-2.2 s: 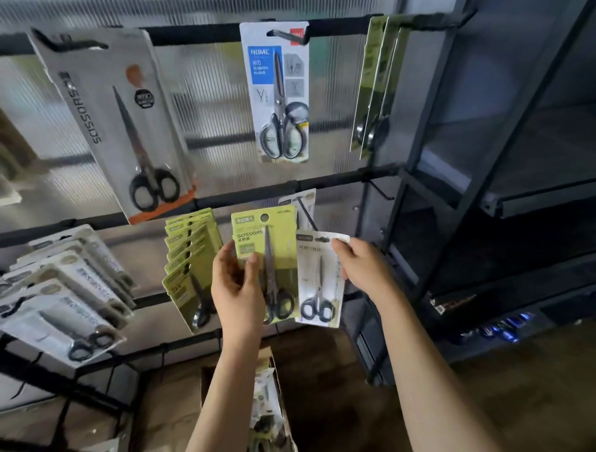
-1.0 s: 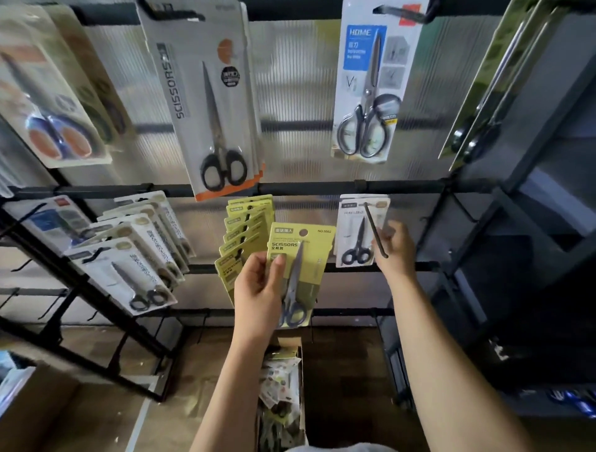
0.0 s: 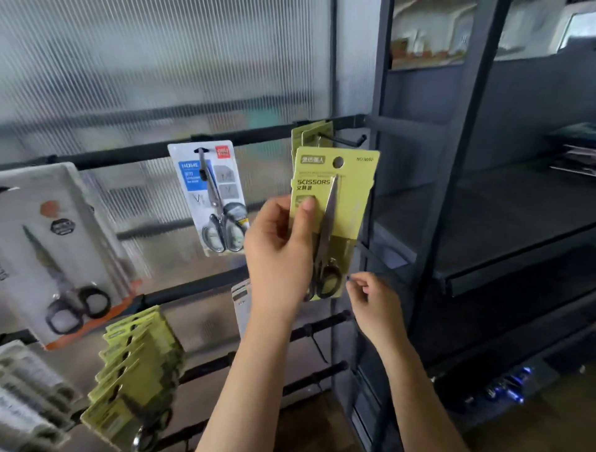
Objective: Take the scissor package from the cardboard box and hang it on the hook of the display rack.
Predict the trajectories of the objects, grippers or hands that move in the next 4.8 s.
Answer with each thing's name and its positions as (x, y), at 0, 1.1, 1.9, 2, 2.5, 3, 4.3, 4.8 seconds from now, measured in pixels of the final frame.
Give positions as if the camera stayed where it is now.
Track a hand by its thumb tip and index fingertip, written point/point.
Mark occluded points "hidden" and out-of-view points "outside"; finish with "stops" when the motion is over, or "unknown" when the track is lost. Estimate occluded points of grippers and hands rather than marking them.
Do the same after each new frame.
large green scissors package: (329, 222) (325, 179) stops
left hand: (306, 199)/(314, 210) (307, 188)/(293, 181) outside outside outside outside outside outside
right hand: (351, 281)/(351, 276) (343, 300)/(343, 292) outside outside outside outside outside outside

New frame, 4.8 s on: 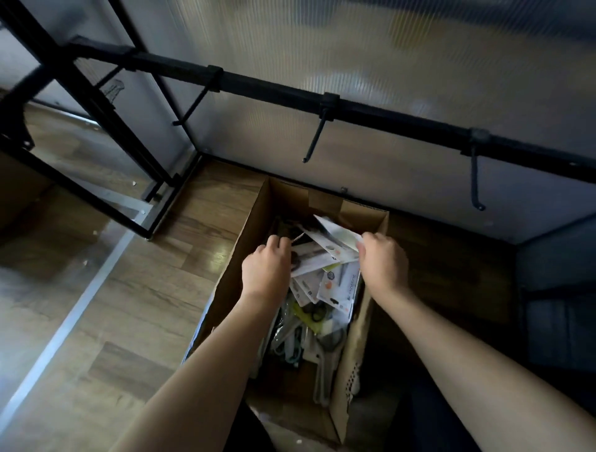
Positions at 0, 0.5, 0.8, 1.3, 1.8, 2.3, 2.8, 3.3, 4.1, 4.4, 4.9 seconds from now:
large green scissors package: (339, 234) (354, 256) hidden hidden hidden hidden hidden hidden hidden hidden hidden
large green scissors package: (298, 242) (257, 282) hidden hidden hidden hidden hidden hidden hidden hidden hidden
left hand: (283, 256)/(283, 244) (180, 274)/(213, 214) unknown
right hand: (363, 240)/(364, 242) (396, 250)/(387, 210) unknown

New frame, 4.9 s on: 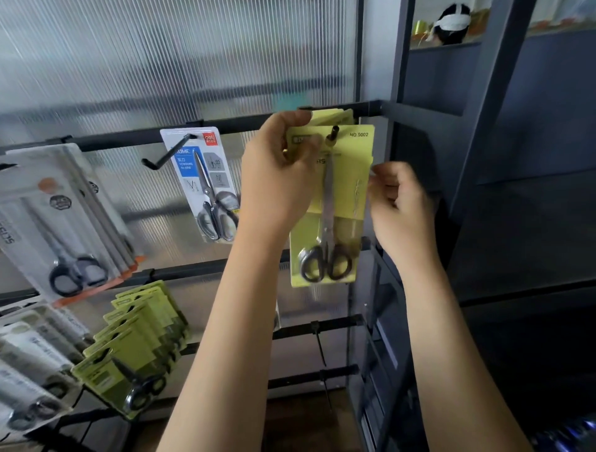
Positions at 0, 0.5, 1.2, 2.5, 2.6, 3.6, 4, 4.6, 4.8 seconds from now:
white and orange scissors package: hidden hidden hidden outside outside (231, 447) (231, 448) outside outside
left hand: (315, 135)/(311, 114) (276, 240)/(256, 222) outside outside outside outside/(226, 443) outside outside outside
right hand: (371, 179)/(369, 169) (356, 270)/(356, 269) outside outside/(234, 443) outside/(236, 443) (249, 446)/(245, 442) (249, 444)/(244, 440) outside/(224, 445) outside

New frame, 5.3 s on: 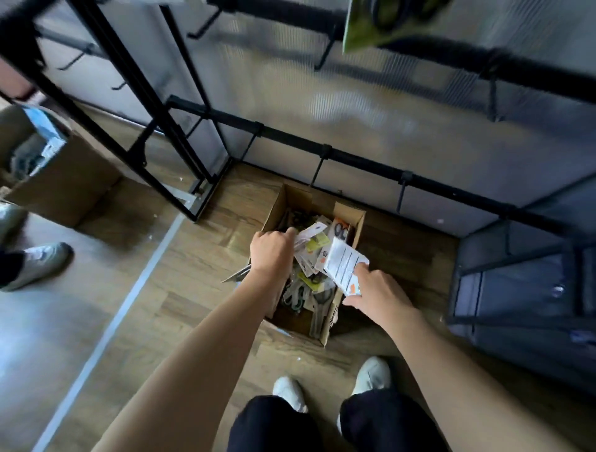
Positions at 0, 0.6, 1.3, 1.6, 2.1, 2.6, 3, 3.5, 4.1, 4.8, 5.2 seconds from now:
white and orange scissors package: (346, 267) (393, 276) outside hidden hidden hidden hidden outside outside outside outside
white and orange scissors package: (240, 272) (317, 199) hidden hidden hidden hidden hidden hidden hidden hidden outside
left hand: (286, 242)/(291, 234) (270, 224)/(281, 224) unknown
right hand: (343, 296)/(359, 270) (424, 271)/(427, 265) unknown

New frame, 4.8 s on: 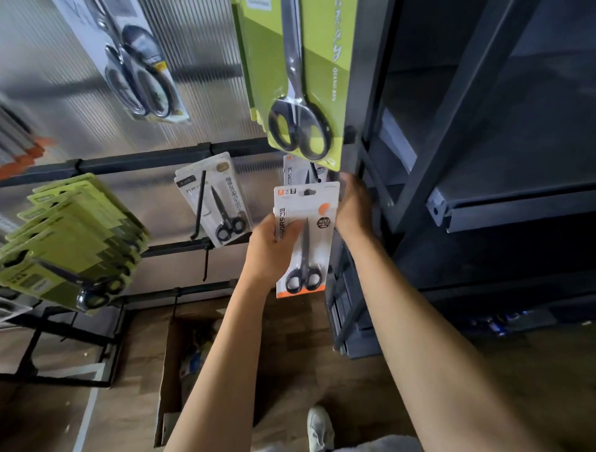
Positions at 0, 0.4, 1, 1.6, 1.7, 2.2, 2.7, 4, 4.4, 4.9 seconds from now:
white and orange scissors package: (304, 240) (311, 231) (307, 207) (310, 194) stops
blue and white scissors package: hidden hidden hidden (188, 365) (188, 365) (188, 365) (188, 365) (192, 359) (195, 359) (164, 404)
small green scissors package: hidden hidden hidden hidden hidden (192, 360) (192, 360) (206, 352) (199, 356) (173, 381)
left hand: (297, 220)/(295, 234) (308, 208)/(309, 217) (302, 186)/(294, 197) (231, 333)/(210, 320) (206, 366)/(184, 351) (158, 438)/(138, 427) (190, 395)/(178, 386) (186, 372)/(186, 365) (190, 373)/(190, 360) (157, 411)/(159, 389)
right hand: (332, 195)/(337, 180) (335, 260)/(338, 258) (334, 287)/(341, 273) (263, 348)/(267, 324) (242, 372)/(244, 345) (190, 416)/(188, 391) (219, 360)/(211, 348) (220, 346)/(216, 343) (219, 348)/(215, 344) (204, 368)/(186, 355)

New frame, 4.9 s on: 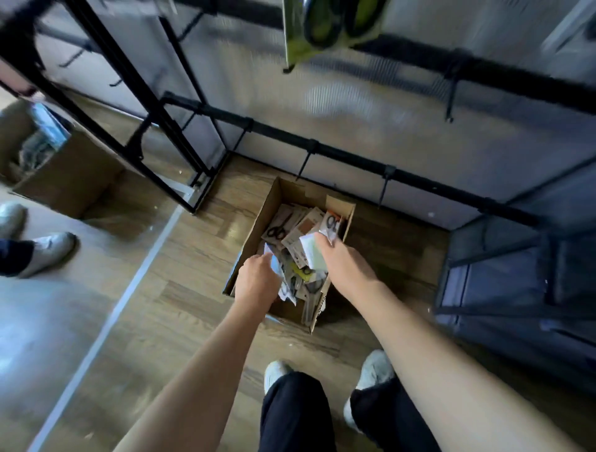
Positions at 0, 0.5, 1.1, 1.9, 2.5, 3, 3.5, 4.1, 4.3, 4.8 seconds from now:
blue and white scissors package: (276, 268) (279, 247) outside hidden hidden hidden hidden outside outside outside
small green scissors package: (315, 252) (437, 283) hidden hidden hidden hidden hidden hidden hidden outside
left hand: (264, 272)/(270, 248) (274, 260)/(284, 236) outside unknown
right hand: (337, 255)/(318, 227) (432, 260)/(423, 246) unknown

